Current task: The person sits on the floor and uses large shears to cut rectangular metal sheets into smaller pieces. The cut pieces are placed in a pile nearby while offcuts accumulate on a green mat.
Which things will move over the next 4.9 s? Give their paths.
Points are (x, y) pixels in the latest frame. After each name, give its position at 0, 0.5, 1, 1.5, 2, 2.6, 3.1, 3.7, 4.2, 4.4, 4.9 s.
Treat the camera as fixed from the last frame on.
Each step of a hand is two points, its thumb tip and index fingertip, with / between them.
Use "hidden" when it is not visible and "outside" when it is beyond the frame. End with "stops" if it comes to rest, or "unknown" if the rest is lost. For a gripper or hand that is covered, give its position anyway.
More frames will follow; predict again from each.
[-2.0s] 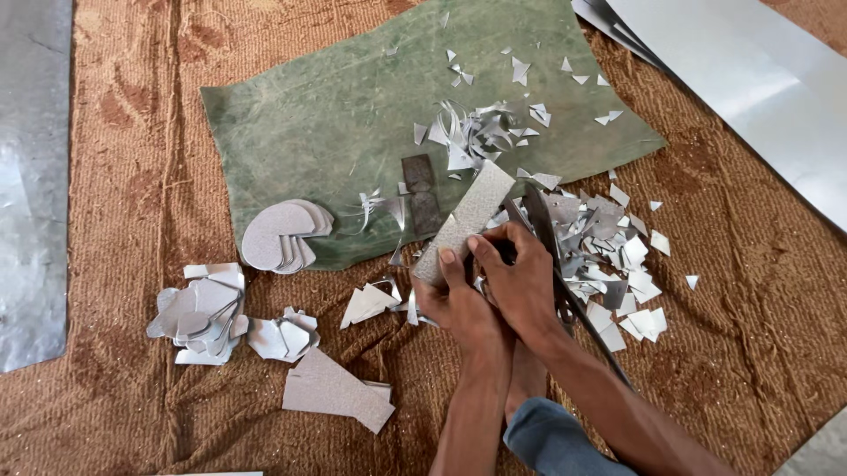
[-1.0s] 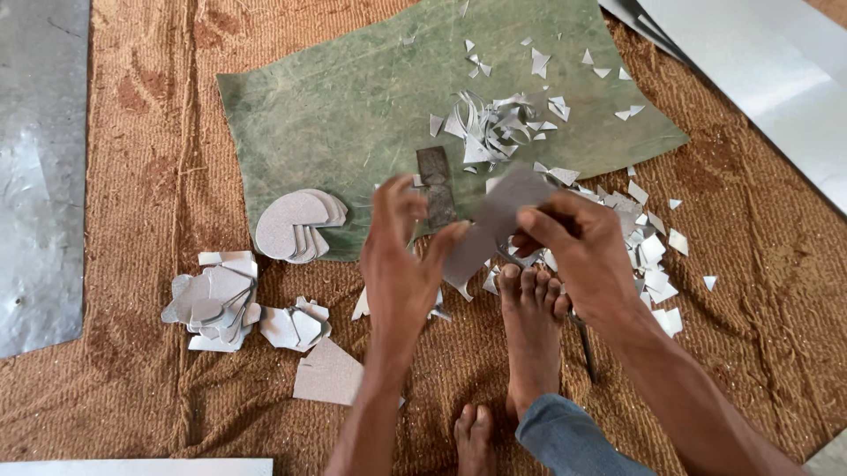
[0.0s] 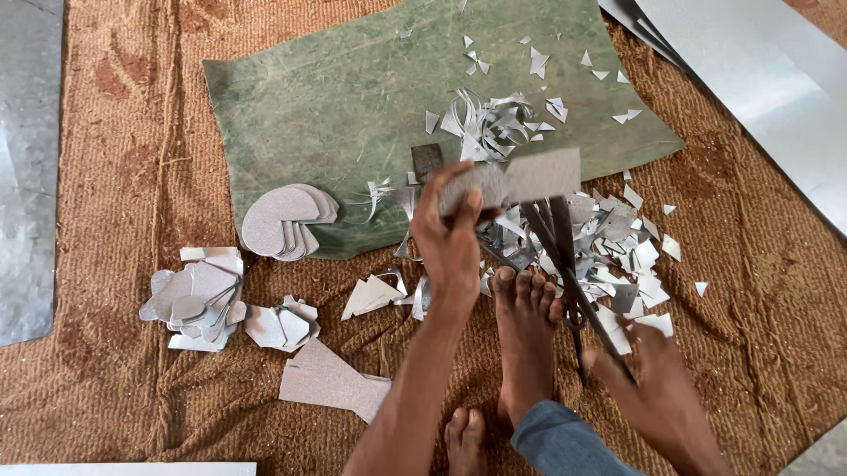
large black shears: (566, 274) (582, 285) (597, 286) (602, 278) (591, 283) (612, 283) (617, 281) (647, 271) stops
notched silver metal strip: (510, 181) (575, 202) (597, 210) (601, 206) (596, 218) (606, 224) (533, 163) (530, 235) (511, 253) (504, 247) (456, 242)
left hand: (476, 194)/(468, 163) (534, 209)/(538, 179) (558, 208)/(569, 178) (562, 207)/(572, 178) (554, 221)/(568, 192) (572, 223)/(585, 193) (522, 191)/(504, 165) (505, 264)/(492, 243) (513, 270)/(508, 252) (479, 267)/(486, 245) (433, 273)/(416, 254)
right hand: (585, 347)/(618, 316) (609, 379)/(602, 352) (612, 374)/(592, 353) (611, 363)/(592, 362) (599, 355)/(583, 348) (623, 373)/(601, 336) (643, 383)/(647, 316) (534, 261)/(528, 246) (517, 250)/(521, 266) (491, 273)/(497, 265) (533, 242)/(513, 249)

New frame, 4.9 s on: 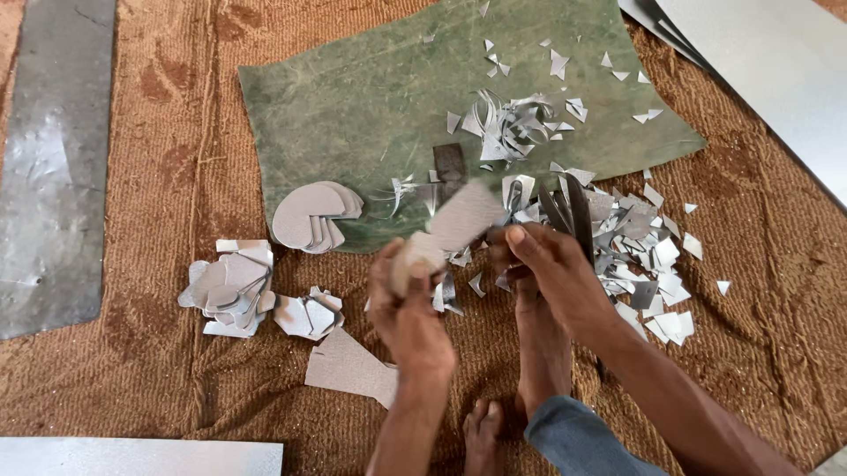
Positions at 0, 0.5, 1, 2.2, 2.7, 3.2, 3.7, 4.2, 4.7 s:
large black shears: (580, 231) (580, 231) (580, 231) (593, 271) (601, 275) (601, 277) (599, 274) (598, 277) (590, 276)
notched silver metal strip: (445, 234) (514, 279) (556, 311) (524, 242) (544, 257) (540, 255) (527, 253) (525, 246) (514, 235)
left hand: (423, 263)/(408, 245) (480, 295)/(451, 226) (553, 317)/(548, 256) (519, 249)/(523, 199) (536, 262)/(544, 211) (534, 263)/(538, 217) (526, 255)/(547, 216) (530, 251)/(556, 218) (513, 242)/(550, 217)
right hand: (516, 234)/(499, 242) (542, 260)/(545, 284) (582, 295)/(587, 325) (613, 372)/(617, 360) (639, 399)/(620, 344) (617, 372)/(602, 327) (612, 365)/(598, 333) (623, 377)/(605, 339) (604, 371)/(590, 336)

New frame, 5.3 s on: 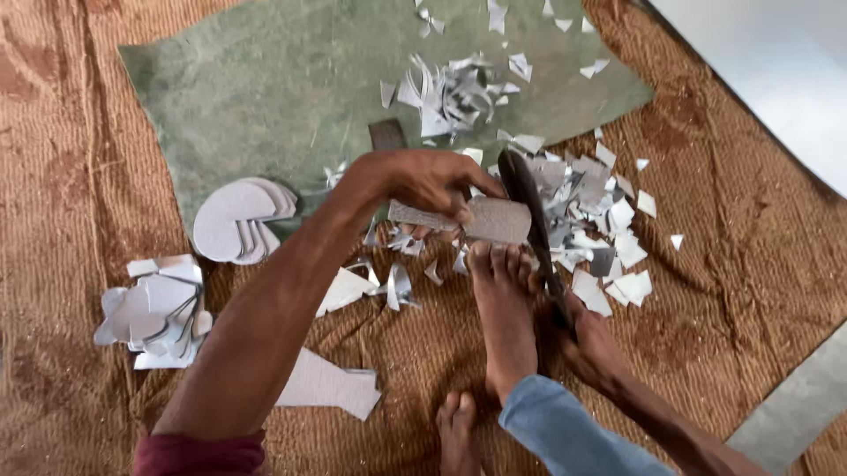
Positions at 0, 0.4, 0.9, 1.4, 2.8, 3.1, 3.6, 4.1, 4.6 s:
notched silver metal strip: (461, 218) (489, 253) (481, 239) (472, 225) (471, 227) (471, 235) (464, 221) (468, 211) (223, 192)
left hand: (462, 221)/(494, 191) (493, 262)/(482, 235) (495, 302)/(514, 271) (479, 203)/(486, 206) (488, 212)/(485, 207) (488, 234)/(489, 208) (483, 222)/(487, 202) (483, 213)/(484, 198) (235, 185)/(217, 168)
right hand: (561, 329)/(556, 299) (543, 312)/(541, 289) (568, 315)/(535, 292) (553, 316)/(555, 318) (569, 326)/(554, 286) (565, 332)/(552, 324) (566, 335)/(552, 315) (561, 320)/(548, 302) (554, 307)/(560, 300)

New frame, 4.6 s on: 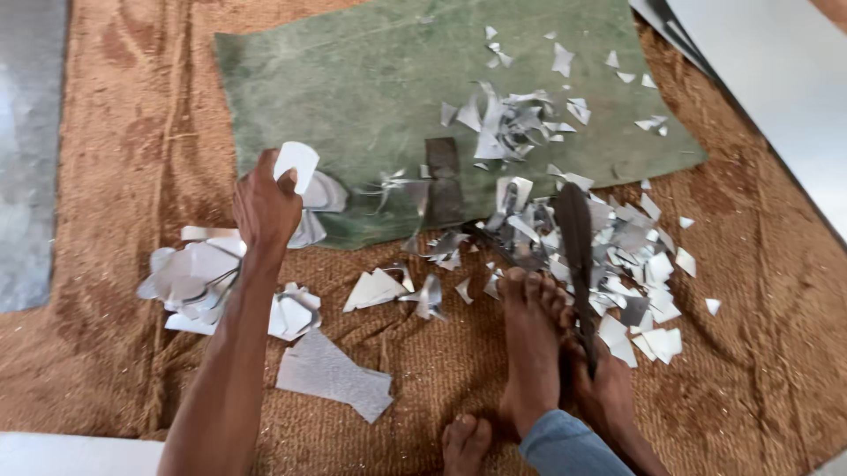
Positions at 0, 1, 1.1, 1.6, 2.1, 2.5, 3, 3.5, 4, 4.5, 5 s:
large black shears: (581, 280) (548, 297) stops
notched silver metal strip: (290, 178) (267, 209) stops
dark template with red back: (443, 180) (413, 198) (483, 257) (569, 343) (552, 342) (508, 368) (533, 338) (525, 355) (453, 361) (483, 374) (502, 354)
stack of silver metal strips: (333, 376) (333, 376) (333, 376) (353, 386) (372, 369) (434, 356) (464, 347) (454, 347) (392, 353) stops
rectangular silver metal strip: hidden hidden hidden hidden hidden hidden (518, 329) (514, 331) (454, 368) (495, 371) (510, 344)
left hand: (295, 175)/(282, 156) (461, 198)/(461, 206) (504, 303)/(505, 275) (324, 384)/(357, 344) (364, 380)/(352, 359) (435, 355)/(431, 339) (437, 337)/(433, 329) (427, 334)/(422, 329) (371, 355)/(363, 313) (480, 373)/(463, 319) (492, 442)/(486, 368)
right hand: (576, 350)/(582, 344) (619, 325)/(636, 304) (620, 313)/(607, 287) (582, 322)/(572, 319) (561, 318)/(552, 317) (505, 320)/(518, 302) (492, 326)/(494, 312) (486, 327)/(494, 318) (444, 331)/(450, 334) (473, 300)/(481, 283) (531, 289)/(516, 258)

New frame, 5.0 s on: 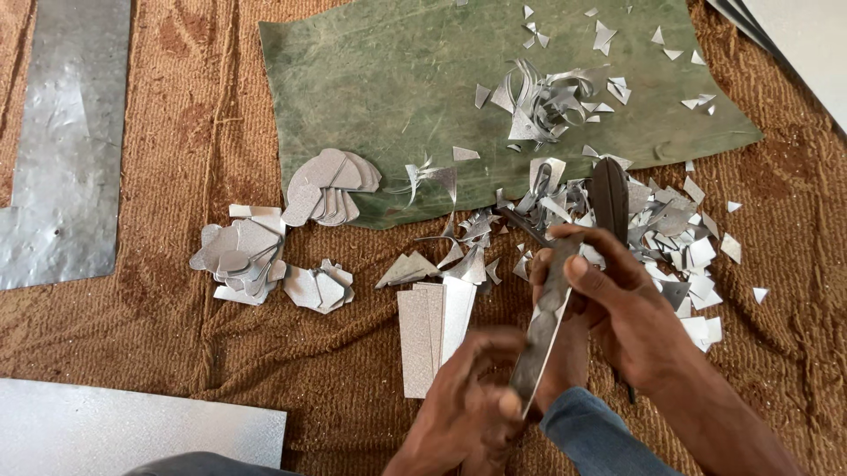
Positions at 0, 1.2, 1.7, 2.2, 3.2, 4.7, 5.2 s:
large black shears: (611, 225) (611, 225) (611, 225) (614, 261) stops
dark template with red back: (545, 321) (563, 343) (579, 342) (552, 219) (606, 191) (587, 311) (552, 161)
rectangular silver metal strip: (549, 321) (568, 354) (574, 350) (559, 226) (606, 195) (587, 312) (556, 171)
left hand: (529, 414)/(523, 344) (527, 357)/(545, 359) (565, 376)/(584, 382) (539, 227)/(559, 234) (583, 215)/(585, 213) (555, 310)/(553, 269) (538, 181)/(553, 183)
right hand: (572, 267)/(556, 238) (586, 335)/(575, 257) (587, 342)/(586, 263) (596, 367)/(635, 333) (621, 381)/(617, 343) (652, 349)/(639, 332) (653, 361)/(659, 358)

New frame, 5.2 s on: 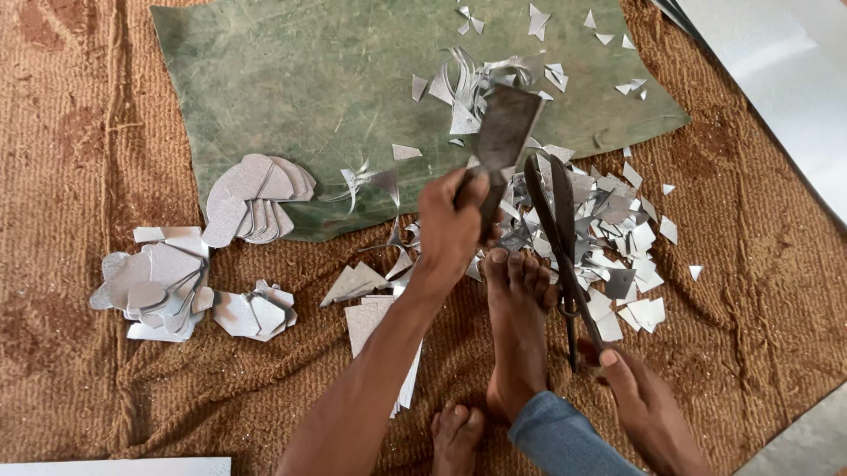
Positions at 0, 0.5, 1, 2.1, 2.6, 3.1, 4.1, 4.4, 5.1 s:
dark template with red back: (498, 156) (554, 184) (556, 183) (558, 186) (420, 165) stops
rectangular silver metal strip: (503, 167) (555, 188) (558, 187) (558, 190) (550, 193) (552, 157) (557, 196) (557, 196) (553, 210)
left hand: (485, 179)/(501, 180) (530, 211)/(523, 197) (532, 210)/(528, 218) (524, 198)/(514, 195) (505, 238)/(461, 226) (514, 160)/(521, 138) (521, 184)/(506, 148) (513, 192)/(509, 148) (522, 204)/(520, 186)
right hand: (608, 349)/(612, 342) (598, 391)/(575, 323) (583, 377)/(562, 332) (572, 348)/(558, 337) (576, 349)/(557, 333) (585, 376)/(576, 317) (571, 349)/(557, 326) (564, 331)/(549, 331) (577, 355)/(571, 299)

